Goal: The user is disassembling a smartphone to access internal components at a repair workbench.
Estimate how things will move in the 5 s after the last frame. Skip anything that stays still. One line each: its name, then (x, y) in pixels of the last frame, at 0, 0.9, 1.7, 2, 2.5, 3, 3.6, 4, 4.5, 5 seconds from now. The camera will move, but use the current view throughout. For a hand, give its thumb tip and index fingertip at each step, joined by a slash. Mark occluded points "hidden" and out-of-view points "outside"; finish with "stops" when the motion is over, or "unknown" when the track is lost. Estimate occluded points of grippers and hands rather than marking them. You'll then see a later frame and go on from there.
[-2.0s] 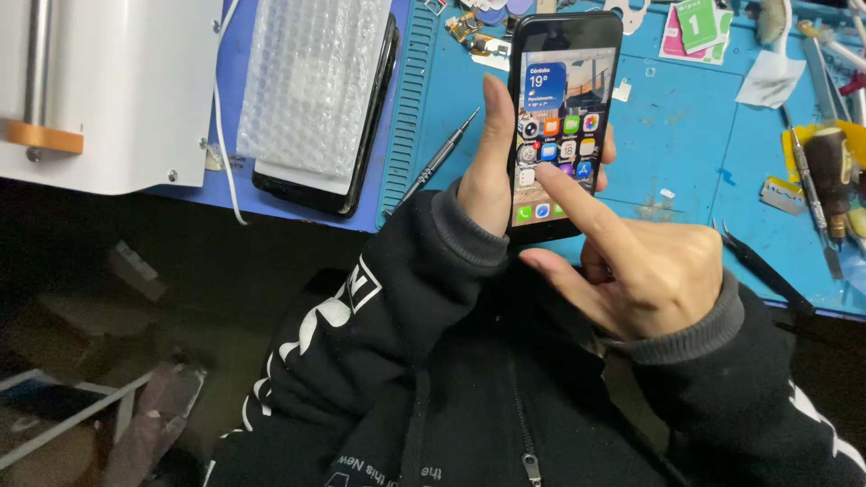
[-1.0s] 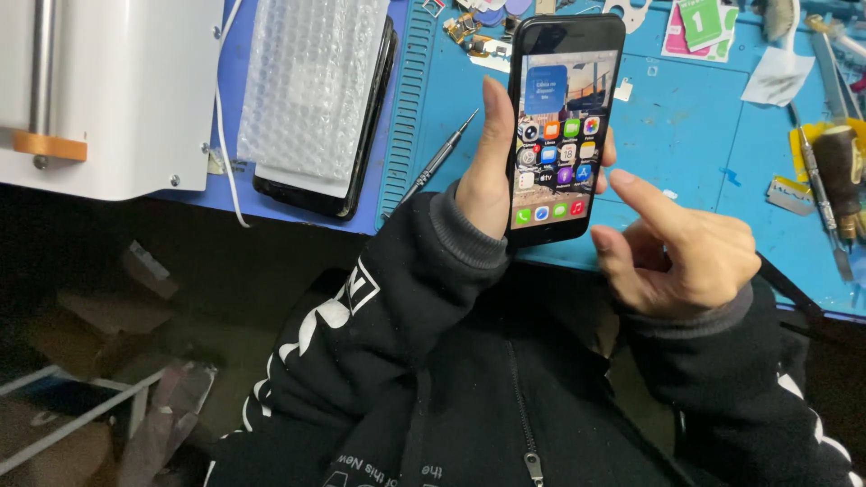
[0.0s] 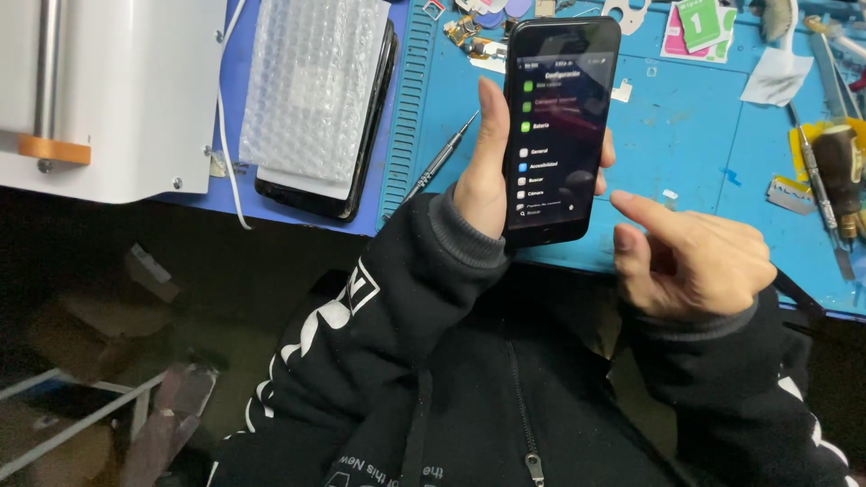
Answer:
right hand: (623, 212)/(631, 201) (573, 246)/(583, 198) (570, 237)/(635, 131) (562, 259)/(574, 189) (573, 221)/(631, 113) (570, 251)/(580, 187) (576, 236)/(613, 146) (570, 236)/(585, 162) (569, 230)/(591, 144) (565, 233)/(590, 145)

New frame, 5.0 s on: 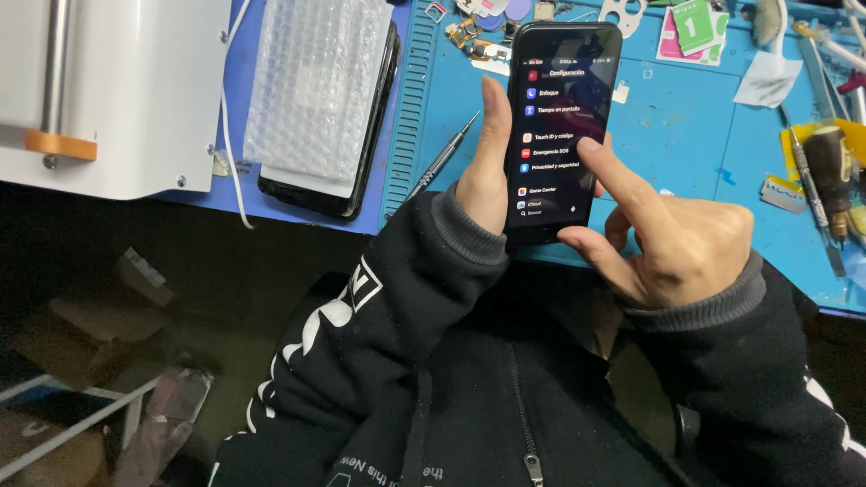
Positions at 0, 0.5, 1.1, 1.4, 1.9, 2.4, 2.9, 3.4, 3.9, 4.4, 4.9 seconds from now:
black smartphone: (562, 133) (559, 131) (560, 132) (560, 131) (562, 131) (562, 130) (556, 127) (562, 130) (559, 131) (562, 131) (499, 118)
left hand: (478, 85)/(593, 128) (477, 82)/(593, 135) (477, 83)/(591, 128) (476, 83)/(592, 125) (474, 85)/(594, 129) (474, 85)/(598, 124) (470, 85)/(597, 117) (475, 86)/(599, 121) (473, 84)/(596, 119) (472, 84)/(598, 123) (388, 115)/(538, 104)
right hand: (565, 230)/(590, 143) (564, 234)/(586, 147) (562, 236)/(585, 149) (561, 237)/(584, 150) (567, 253)/(574, 190) (570, 264)/(573, 241) (565, 272)/(556, 242) (562, 268)/(552, 234) (563, 271)/(549, 239) (561, 266)/(551, 236) (549, 245)/(530, 236)

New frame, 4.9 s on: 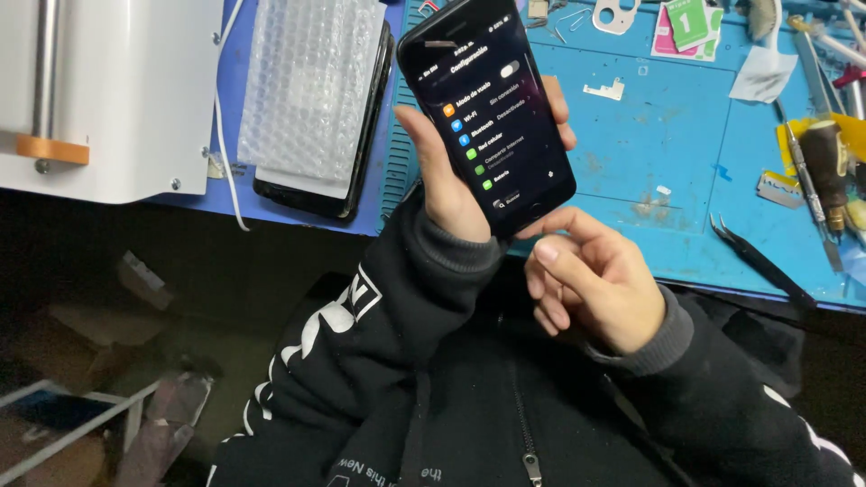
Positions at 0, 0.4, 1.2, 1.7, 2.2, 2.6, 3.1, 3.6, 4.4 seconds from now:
black smartphone: (492, 118) (500, 124) (510, 122) (512, 123) (522, 124) (525, 125) stops
left hand: (380, 116)/(532, 103) (396, 135)/(542, 121) (409, 127)/(558, 133) (411, 118)/(557, 110) (424, 95)/(577, 83) (429, 91)/(564, 66) (433, 88)/(570, 73) (442, 84)/(580, 79) (440, 81)/(576, 82)
right hand: (546, 244)/(526, 236) (552, 218)/(548, 236) (552, 220)/(545, 237) (549, 224)/(545, 238) (558, 237)/(538, 249) (559, 242)/(540, 259) (559, 247)/(542, 262) (557, 252)/(546, 237) (558, 257)/(545, 245)

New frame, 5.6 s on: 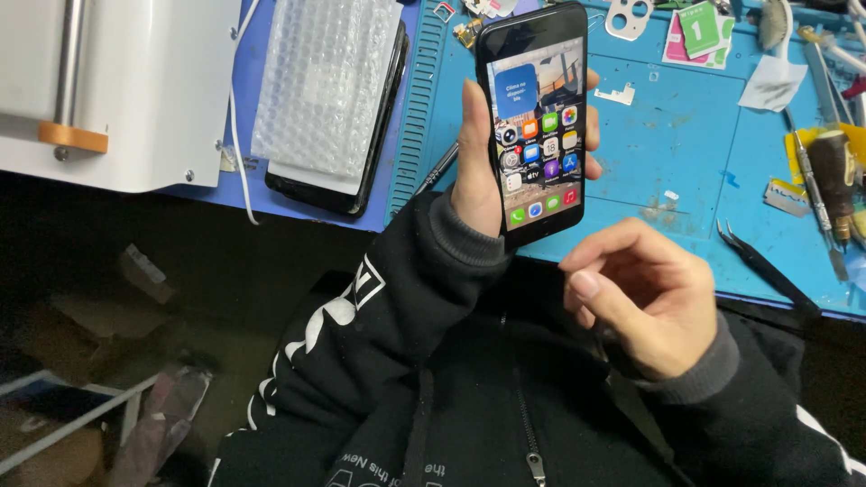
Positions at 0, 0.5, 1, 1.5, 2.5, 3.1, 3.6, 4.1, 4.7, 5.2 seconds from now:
black smartphone: (536, 126) (536, 128) (538, 128) (559, 133) (539, 137) (569, 169) (578, 166) (571, 157) (568, 123) (598, 166)
left hand: (452, 84)/(584, 90) (452, 86)/(583, 94) (460, 89)/(585, 95) (484, 103)/(596, 111) (460, 82)/(586, 94) (503, 86)/(635, 122) (511, 80)/(645, 121) (501, 84)/(633, 107) (512, 120)/(604, 111) (583, 216)/(605, 125)
right hand: (579, 278)/(577, 265) (602, 227)/(625, 149) (580, 227)/(606, 123) (554, 217)/(598, 92) (604, 228)/(609, 231) (614, 235)/(618, 233) (617, 235)/(621, 235) (623, 229)/(624, 228) (574, 244)/(664, 125) (616, 245)/(685, 134)

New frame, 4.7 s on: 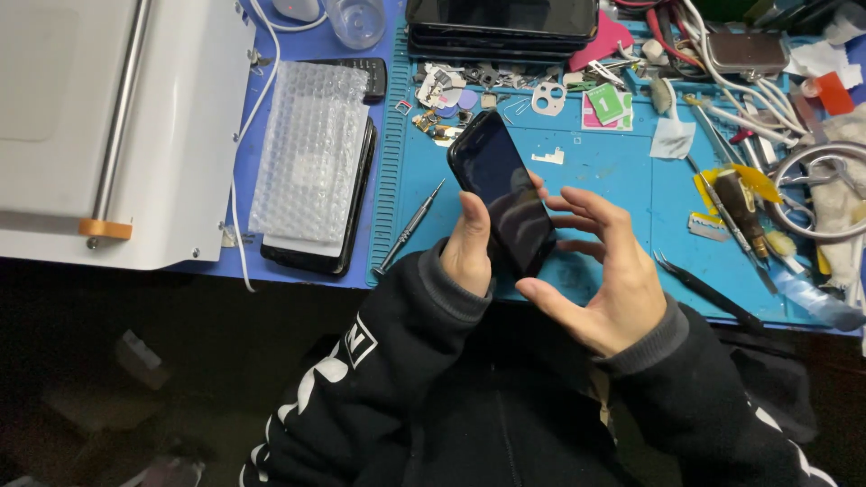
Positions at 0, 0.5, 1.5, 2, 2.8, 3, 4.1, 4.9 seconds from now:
black smartphone: (503, 193) (531, 225) (522, 236) (526, 231) (536, 240) (533, 240) (529, 241) (521, 237)
left hand: (457, 196)/(532, 182) (521, 264)/(531, 193) (405, 264)/(412, 204) (504, 276)/(473, 167) (501, 272)/(509, 165) (502, 277)/(515, 168) (507, 246)/(501, 184) (497, 221)/(498, 195)
right hand: (524, 290)/(572, 189) (562, 288)/(592, 194) (572, 277)/(559, 200) (573, 271)/(560, 203) (592, 279)/(571, 215) (587, 281)/(567, 214) (594, 236)/(578, 199) (611, 232)/(596, 186)

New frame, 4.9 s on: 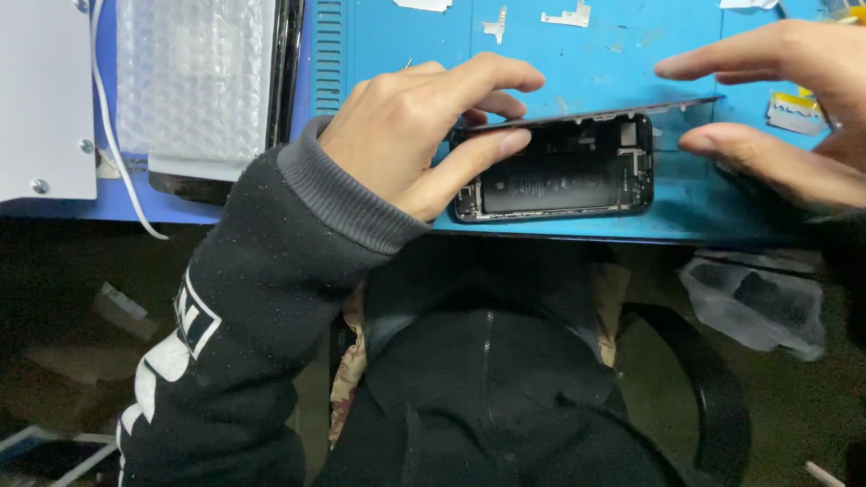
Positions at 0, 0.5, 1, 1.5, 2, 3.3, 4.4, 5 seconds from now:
black smartphone: (555, 162) (541, 164) (515, 173) (500, 178) (503, 179) stops
left hand: (515, 137)/(519, 91) (492, 109)/(507, 89) (474, 104)/(483, 100) (467, 100)/(480, 101) (474, 105)/(483, 104) (481, 101)/(491, 93) (472, 105)/(485, 100) (452, 83)/(473, 60)
right hand: (692, 140)/(678, 64) (744, 152)/(757, 93) (608, 153)/(610, 141) (584, 155)/(619, 143) (574, 154)/(610, 134) (566, 166)/(596, 165) (688, 130)/(695, 116) (585, 149)/(615, 135)

